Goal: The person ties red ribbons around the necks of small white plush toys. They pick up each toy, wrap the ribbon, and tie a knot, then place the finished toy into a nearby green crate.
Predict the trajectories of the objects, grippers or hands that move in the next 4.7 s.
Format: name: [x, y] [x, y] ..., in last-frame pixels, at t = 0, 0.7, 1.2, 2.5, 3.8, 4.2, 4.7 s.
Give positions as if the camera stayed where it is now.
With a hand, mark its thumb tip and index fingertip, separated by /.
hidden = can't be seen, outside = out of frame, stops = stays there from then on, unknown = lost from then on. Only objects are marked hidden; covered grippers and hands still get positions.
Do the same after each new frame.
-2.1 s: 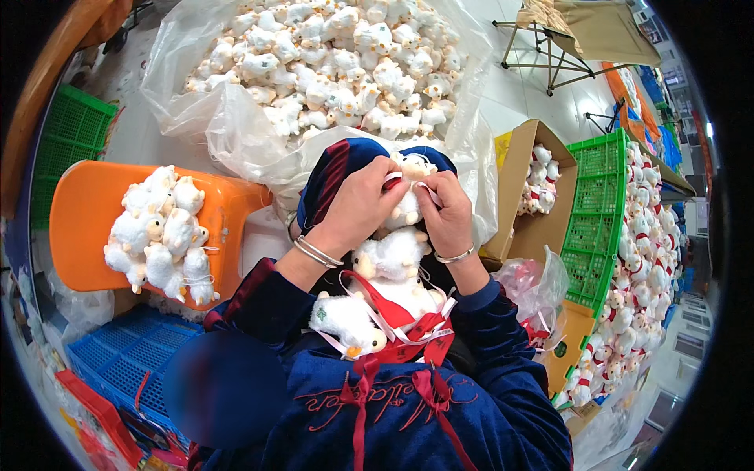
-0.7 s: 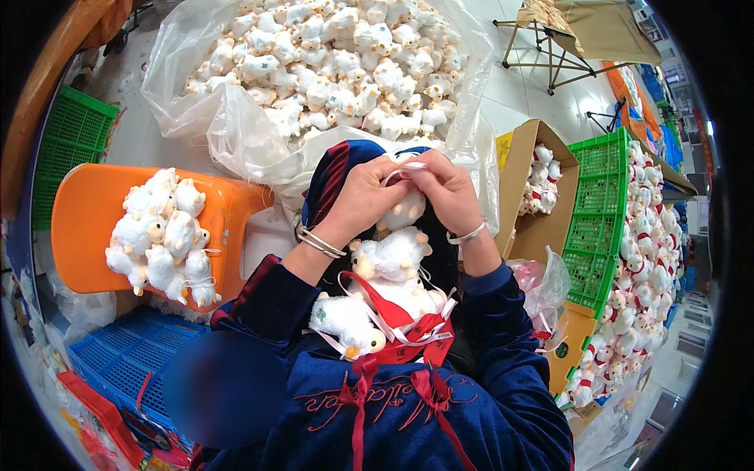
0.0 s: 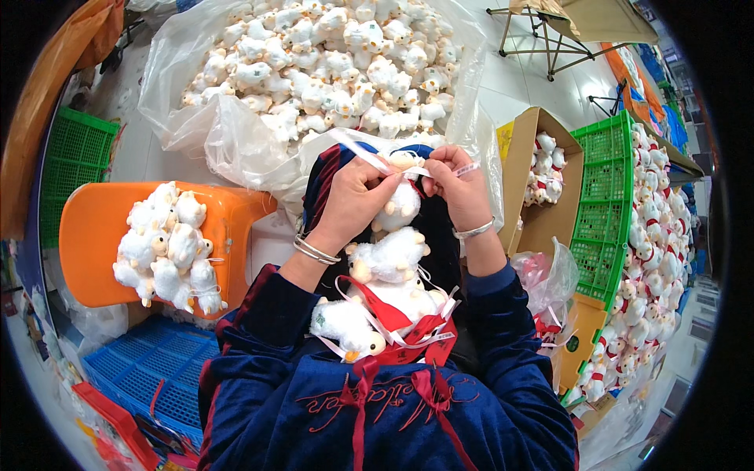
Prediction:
red ribbon with pale pink ties: [411, 173] [410, 177] [411, 177] [406, 186] [399, 191] [409, 183] [414, 183]
left hand: [396, 182]/[397, 178] [401, 180]/[404, 172] [400, 178]/[403, 172] [401, 195]/[403, 183] [392, 187]/[399, 195] [404, 184]/[399, 188] [409, 187]/[411, 183]
right hand: [429, 162]/[429, 160] [425, 183]/[424, 197] [419, 186]/[415, 192] [422, 183]/[423, 178] [404, 189]/[406, 178] [410, 185]/[409, 181] [412, 175]/[412, 182]

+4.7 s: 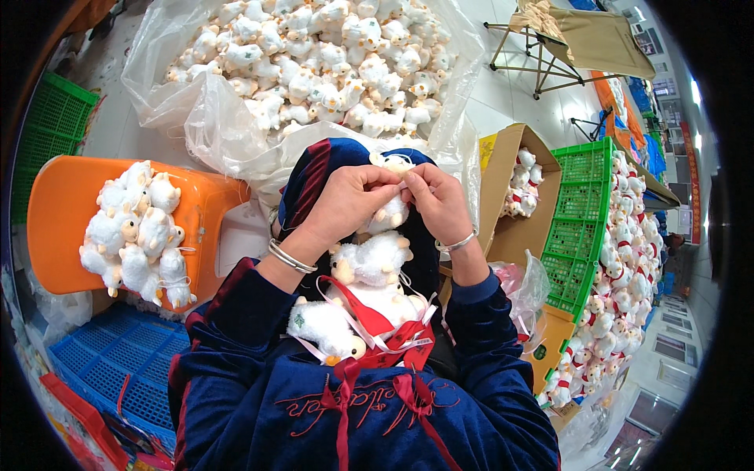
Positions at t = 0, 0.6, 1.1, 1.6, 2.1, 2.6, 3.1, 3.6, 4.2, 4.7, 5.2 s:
small white plush alpaca: [390, 200] [391, 199] [388, 198] [374, 197] [366, 195] [371, 194] [386, 198] stops
red ribbon with pale pink ties: [402, 186] [406, 193] [401, 192] [376, 191] [366, 189] [384, 187] [402, 186] [398, 188] [394, 190] stops
left hand: [397, 190]/[398, 186] [397, 186]/[394, 190] [396, 187]/[393, 187] [372, 179]/[372, 184] [365, 172]/[364, 178] [374, 176]/[373, 175] [394, 189]/[393, 189] [396, 194]/[392, 194] [395, 188]/[388, 193] stops
right hand: [402, 178]/[400, 185] [415, 183]/[410, 196] [404, 197]/[399, 196] [383, 195]/[375, 183] [372, 189]/[364, 179] [379, 186]/[372, 181] [405, 176]/[404, 175] [400, 176]/[401, 176] [400, 193]/[399, 192] stops

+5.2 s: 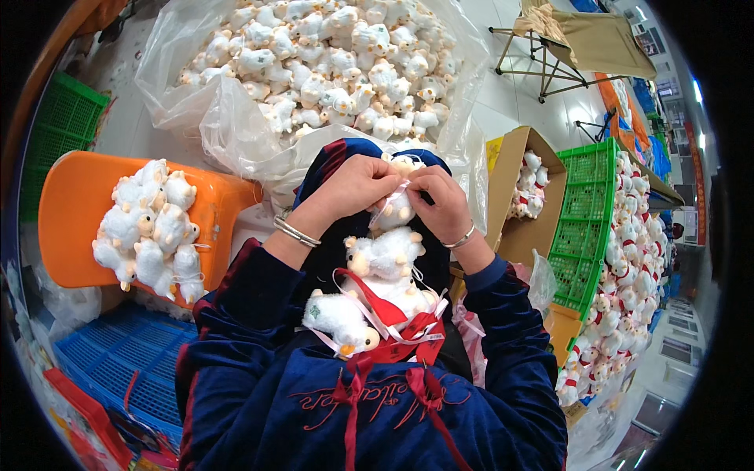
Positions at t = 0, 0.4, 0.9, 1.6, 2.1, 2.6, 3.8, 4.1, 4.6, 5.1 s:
left hand: [403, 184]/[399, 192] [400, 188]/[397, 190] [399, 192]/[398, 189] [400, 189]/[394, 188] [394, 191]/[388, 189] [392, 174]/[381, 188] [402, 182]/[390, 186] [397, 179]/[390, 185] [394, 178]/[388, 187] [387, 180]/[381, 190]
right hand: [408, 190]/[414, 187] [408, 190]/[408, 181] [408, 190]/[413, 185] [413, 192]/[412, 182] [419, 191]/[423, 181] [445, 174]/[432, 186] [410, 187]/[409, 190] stops

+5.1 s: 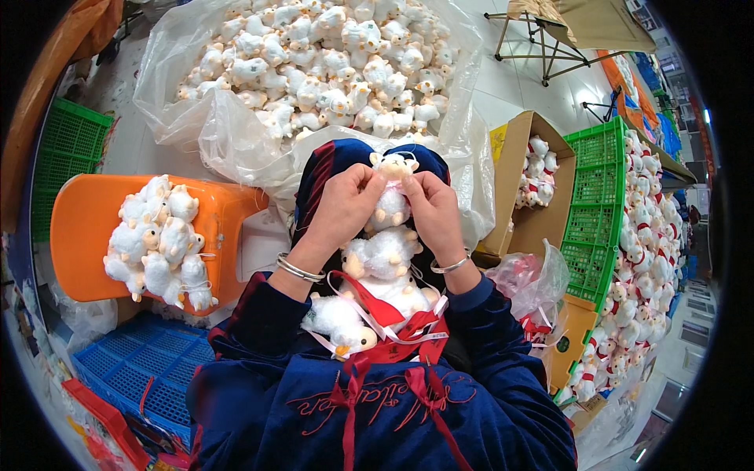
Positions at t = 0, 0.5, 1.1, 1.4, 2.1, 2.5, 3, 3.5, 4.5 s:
small white plush alpaca: [392, 192] [392, 192] [395, 192] [397, 190] [394, 194] [392, 194] [396, 194] [393, 192] [544, 158]
left hand: [380, 178]/[376, 188] [378, 184]/[375, 192] [385, 206]/[375, 195] [388, 193]/[378, 192] [386, 173]/[381, 177] [381, 178]/[380, 186] [391, 184]/[379, 183] [383, 205]/[372, 189] [365, 264]/[365, 254]
right hand: [407, 178]/[403, 193] [419, 174]/[404, 190] [448, 175]/[436, 188] [413, 189]/[418, 189] [409, 175]/[409, 186] [408, 174]/[405, 185] [410, 174]/[406, 187] [388, 220]/[406, 180] [425, 318]/[427, 295]

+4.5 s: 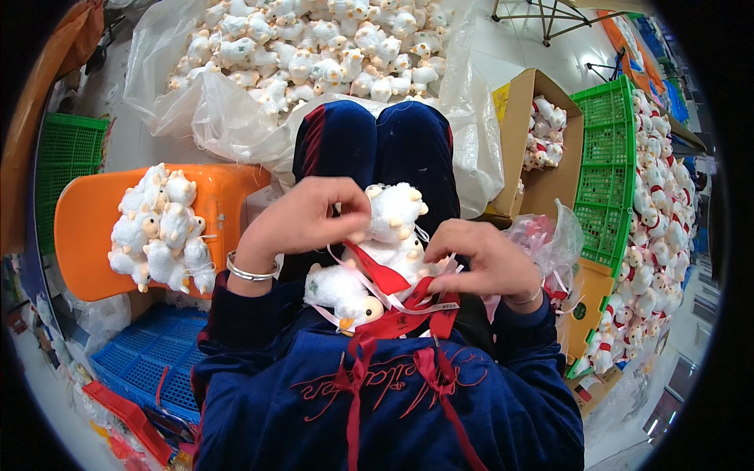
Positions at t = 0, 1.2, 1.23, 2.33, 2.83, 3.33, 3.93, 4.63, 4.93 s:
small white plush alpaca: [391, 211] [391, 211] [375, 218] [384, 164] [391, 151] [384, 162] [378, 168] [379, 164] [387, 166]
red ribbon with pale pink ties: [379, 272] [356, 159] [357, 159] [378, 124] [394, 123] [410, 122] [403, 147] [397, 144] [399, 153]
left hand: [365, 229]/[365, 218] [344, 166]/[343, 165] [346, 165]/[345, 164] [373, 167]/[378, 157] [402, 178]/[391, 143] [371, 167]/[380, 143] [364, 171]/[350, 180] [362, 152]/[359, 158] [391, 168]/[387, 165]
right hand: [432, 284]/[433, 259] [403, 200]/[400, 170] [381, 233]/[378, 198] [392, 172]/[396, 144] [419, 144]/[417, 145] [413, 131]/[399, 126] [395, 155]/[395, 153] [396, 160]/[401, 159] [407, 154]/[409, 146]

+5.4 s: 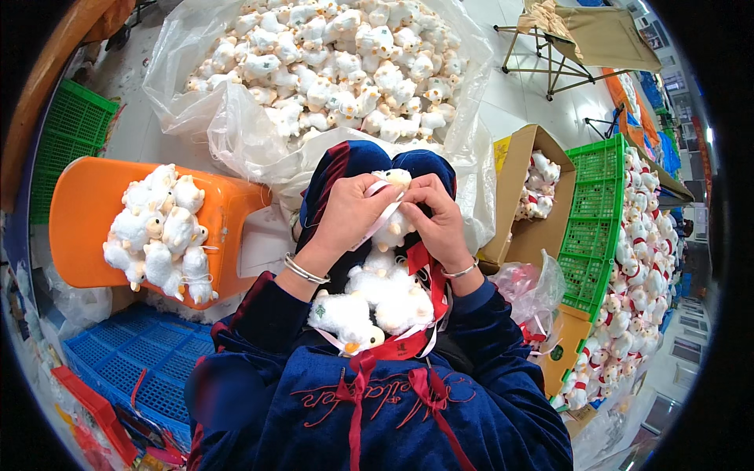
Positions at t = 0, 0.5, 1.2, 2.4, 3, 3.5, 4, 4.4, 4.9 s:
left hand: [394, 194]/[391, 194] [401, 201]/[396, 193] [388, 197]/[390, 189] [394, 196]/[396, 191] [393, 206]/[397, 196] stops
right hand: [402, 207]/[405, 204] [405, 194]/[405, 188] [409, 187]/[407, 186] [399, 189]/[405, 185] [410, 200]/[420, 194] [446, 175]/[442, 176] [446, 160]/[438, 178] [456, 154]/[442, 163] [409, 191]/[411, 176]

